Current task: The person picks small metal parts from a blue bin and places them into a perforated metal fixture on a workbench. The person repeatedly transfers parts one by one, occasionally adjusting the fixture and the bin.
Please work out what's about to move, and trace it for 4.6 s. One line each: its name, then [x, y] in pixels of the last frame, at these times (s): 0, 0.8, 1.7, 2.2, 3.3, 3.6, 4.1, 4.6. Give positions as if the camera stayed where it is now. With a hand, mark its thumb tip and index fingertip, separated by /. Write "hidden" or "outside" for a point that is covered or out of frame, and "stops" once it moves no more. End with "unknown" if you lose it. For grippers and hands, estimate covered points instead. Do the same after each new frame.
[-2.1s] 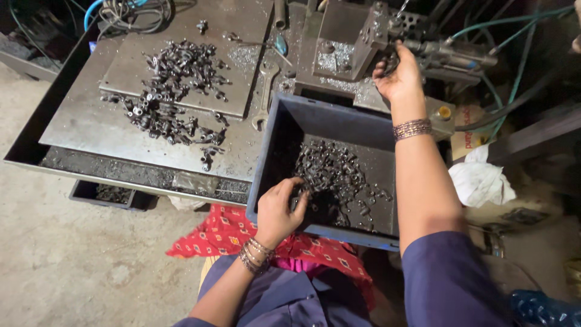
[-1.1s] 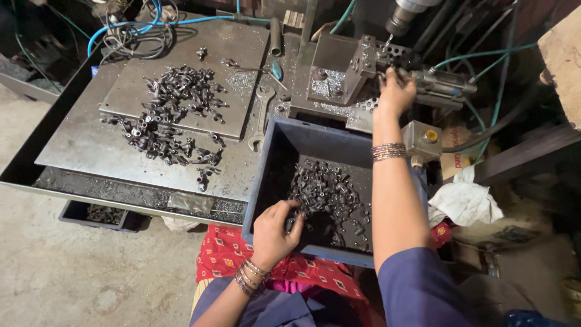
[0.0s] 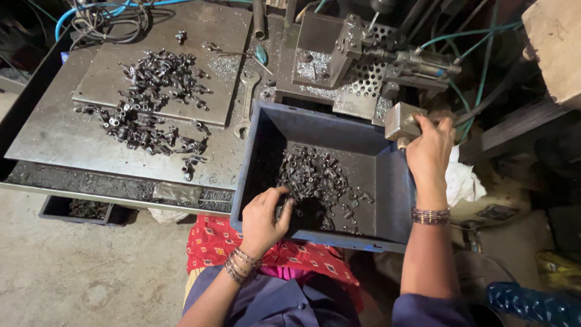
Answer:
small dark metal part: hidden [290, 191] [286, 200] [286, 200] [286, 203] [320, 191] [375, 104] [369, 86]
left hand: [290, 201]/[285, 192] [285, 199]/[276, 176] [286, 209]/[282, 182] [286, 209]/[283, 183] stops
right hand: [422, 136]/[417, 114] [295, 203]/[294, 189] [290, 209]/[286, 199] [290, 210]/[286, 199] [289, 207]/[284, 198] [324, 184]/[320, 180] [385, 87]/[379, 91] [380, 65]/[370, 74]

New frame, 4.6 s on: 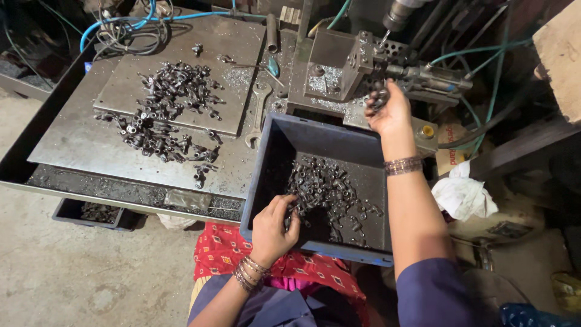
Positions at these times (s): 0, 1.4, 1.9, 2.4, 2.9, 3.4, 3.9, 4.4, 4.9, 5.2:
small dark metal part: [379, 99] [388, 70] hidden hidden hidden hidden hidden hidden hidden hidden
left hand: [294, 212]/[293, 197] [295, 211]/[294, 197] [297, 212]/[295, 197] [293, 214]/[293, 194] [285, 210]/[279, 180] [289, 209]/[276, 180] [293, 213]/[286, 189] [292, 212]/[286, 189] [294, 208]/[288, 187] [296, 209]/[290, 191]
right hand: [390, 79]/[380, 88] [390, 59]/[396, 59] [408, 105]/[410, 92] [437, 145]/[428, 131] [306, 202]/[299, 192] [317, 197]/[311, 193] [313, 197]/[307, 199] stops

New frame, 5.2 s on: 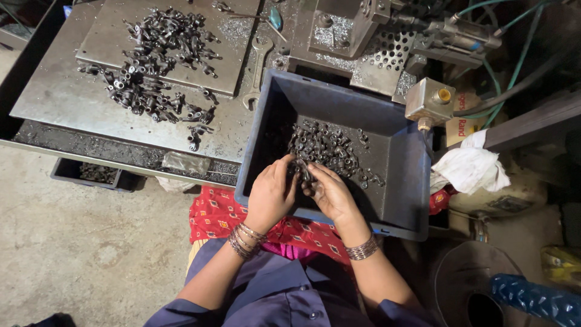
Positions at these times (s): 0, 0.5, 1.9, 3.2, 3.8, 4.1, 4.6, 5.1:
small dark metal part: [303, 173] [303, 173] [343, 142] [407, 27] hidden hidden hidden hidden
right hand: [313, 168]/[306, 166] [312, 168]/[306, 165] [356, 128]/[350, 131] [407, 15]/[417, 14] [438, 93]/[442, 76] [451, 116]/[445, 99] [351, 155]/[350, 129] [305, 179]/[312, 164]

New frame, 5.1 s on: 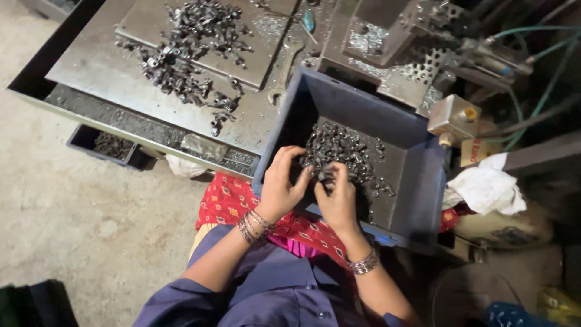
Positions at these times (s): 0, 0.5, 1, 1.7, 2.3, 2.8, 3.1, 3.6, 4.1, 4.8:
handful of small metal parts: [221, 113] [214, 107] [218, 105] [309, 152] [308, 173] hidden hidden hidden hidden hidden
small dark metal part: hidden hidden hidden hidden [330, 173] [330, 177] [327, 176] [328, 177] [395, 97] [422, 79]
left hand: [308, 167]/[301, 151] [234, 115]/[212, 96] [228, 96]/[218, 99] [316, 154]/[308, 141] [313, 182]/[306, 167] [312, 182]/[306, 167] [311, 174]/[301, 162] [313, 177]/[304, 162] [315, 174]/[308, 155] [315, 176]/[308, 157]
right hand: [318, 181]/[327, 166] [311, 179]/[321, 167] [306, 181]/[312, 174] [317, 172]/[324, 163] [340, 164]/[336, 170] [336, 168]/[332, 167] [332, 168]/[329, 169] [336, 171]/[331, 170] [409, 79]/[400, 83] [410, 68]/[409, 78]

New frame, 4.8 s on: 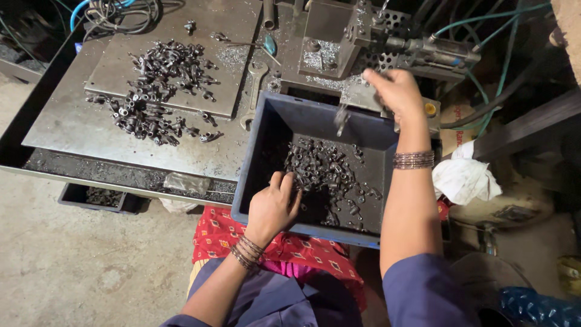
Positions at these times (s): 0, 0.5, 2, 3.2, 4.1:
small dark metal part: [385, 80] [384, 46] hidden hidden hidden
right hand: [371, 71]/[372, 80] [389, 34]/[388, 34] [301, 191]/[302, 184] [311, 185]/[306, 185] [309, 188]/[304, 185]

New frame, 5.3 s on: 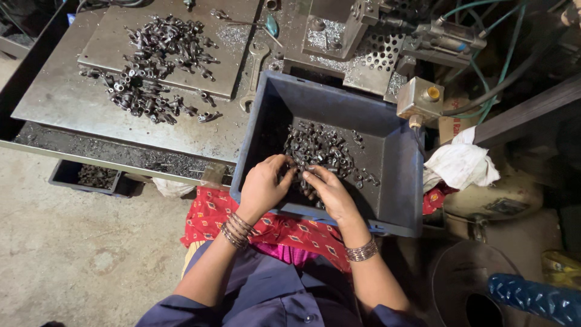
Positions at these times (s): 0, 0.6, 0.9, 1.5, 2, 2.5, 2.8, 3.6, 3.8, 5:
small dark metal part: [303, 173] [303, 172] [355, 120] [389, 40] [399, 33] [395, 29] hidden hidden hidden hidden
handful of small metal parts: hidden hidden hidden hidden hidden hidden [183, 110] [183, 110] [183, 110] [185, 134]
left hand: [295, 170]/[290, 163] [295, 171]/[291, 164] [296, 173]/[294, 165] [296, 177]/[294, 165] [296, 180]/[295, 167] [298, 179]/[295, 168] [296, 173]/[285, 152] [289, 169]/[286, 149] [296, 171]/[295, 156] [168, 113]/[176, 115]
right hand: [305, 175]/[301, 173] [306, 174]/[301, 173] [367, 102]/[358, 108] [398, 16]/[392, 31] [397, 32]/[401, 18] [391, 31]/[401, 18] [436, 111]/[439, 95] [328, 167]/[325, 143] [298, 184]/[304, 152] [310, 176]/[308, 172]

